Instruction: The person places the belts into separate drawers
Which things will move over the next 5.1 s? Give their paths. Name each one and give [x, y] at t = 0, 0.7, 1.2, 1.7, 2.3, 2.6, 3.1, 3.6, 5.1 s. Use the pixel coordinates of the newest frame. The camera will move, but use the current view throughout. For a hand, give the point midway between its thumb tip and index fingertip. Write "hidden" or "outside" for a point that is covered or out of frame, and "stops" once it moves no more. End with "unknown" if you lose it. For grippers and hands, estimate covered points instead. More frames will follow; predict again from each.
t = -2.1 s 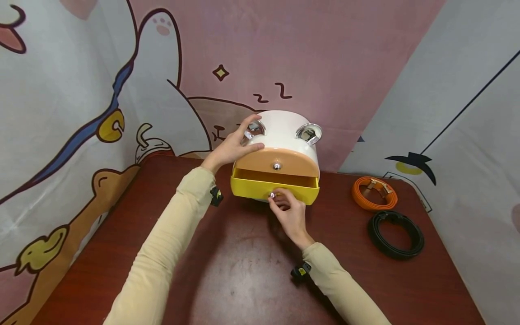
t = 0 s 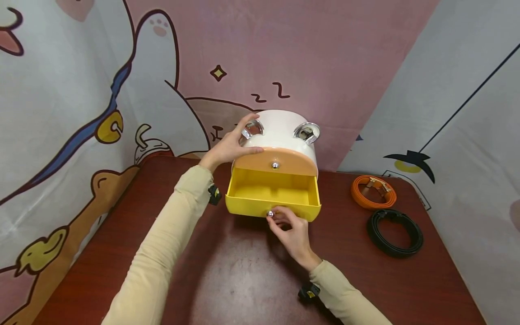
right hand: [275, 216] [275, 223] [275, 223] [273, 228] [273, 231] [273, 231] [286, 234] [320, 225] [388, 200]

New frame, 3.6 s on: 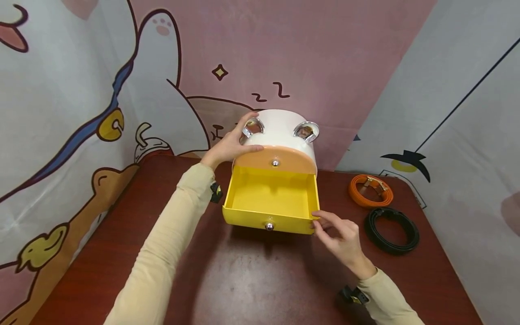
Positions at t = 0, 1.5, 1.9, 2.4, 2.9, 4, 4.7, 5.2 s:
coiled black belt: [392, 230] [392, 230] [392, 230] [392, 230] [391, 231] [377, 229] [363, 223] [358, 218]
right hand: [320, 221] [385, 198] [400, 195] [417, 203] [420, 219] [403, 225] [389, 215] [383, 210]

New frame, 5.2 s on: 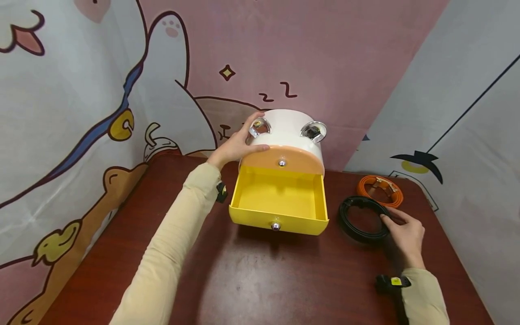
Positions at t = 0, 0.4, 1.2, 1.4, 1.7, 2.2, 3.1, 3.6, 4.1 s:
coiled black belt: [366, 219] [365, 215] [364, 205] [363, 204] [359, 201] [358, 197] [336, 193] [318, 195] [302, 198]
right hand: [392, 212] [393, 205] [394, 194] [392, 191] [386, 187] [385, 182] [362, 175] [342, 177] [325, 179]

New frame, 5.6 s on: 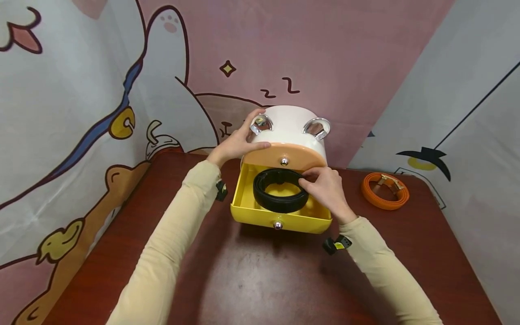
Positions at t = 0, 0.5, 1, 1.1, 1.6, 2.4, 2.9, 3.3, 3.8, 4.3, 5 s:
yellow drawer: [281, 204] [281, 204] [281, 204] [281, 204] [281, 204] [281, 204] [281, 204] [281, 204] [281, 201] [282, 199] [281, 192]
right hand: [307, 178] [306, 178] [303, 179] [303, 180] [297, 190] [285, 216] [281, 226] [280, 230] [280, 229] [282, 224] [282, 207]

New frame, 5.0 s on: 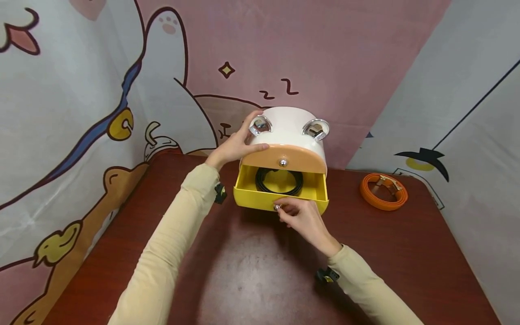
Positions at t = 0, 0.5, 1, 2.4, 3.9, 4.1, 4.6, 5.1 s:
yellow drawer: [280, 193] [280, 189] [281, 185] [282, 178] stops
right hand: [281, 208] [281, 199] [282, 194] [283, 182] [282, 180] [282, 180] [283, 180] [287, 189]

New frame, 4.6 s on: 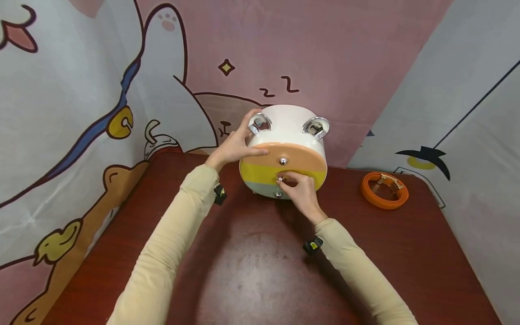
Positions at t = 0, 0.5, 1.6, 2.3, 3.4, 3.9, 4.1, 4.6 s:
pale green drawer: [274, 191] [274, 191] [274, 191] [277, 192] [277, 197] [278, 201] stops
right hand: [283, 179] [287, 187] [281, 198] [281, 199] [281, 212] [281, 220] [281, 223] [281, 227]

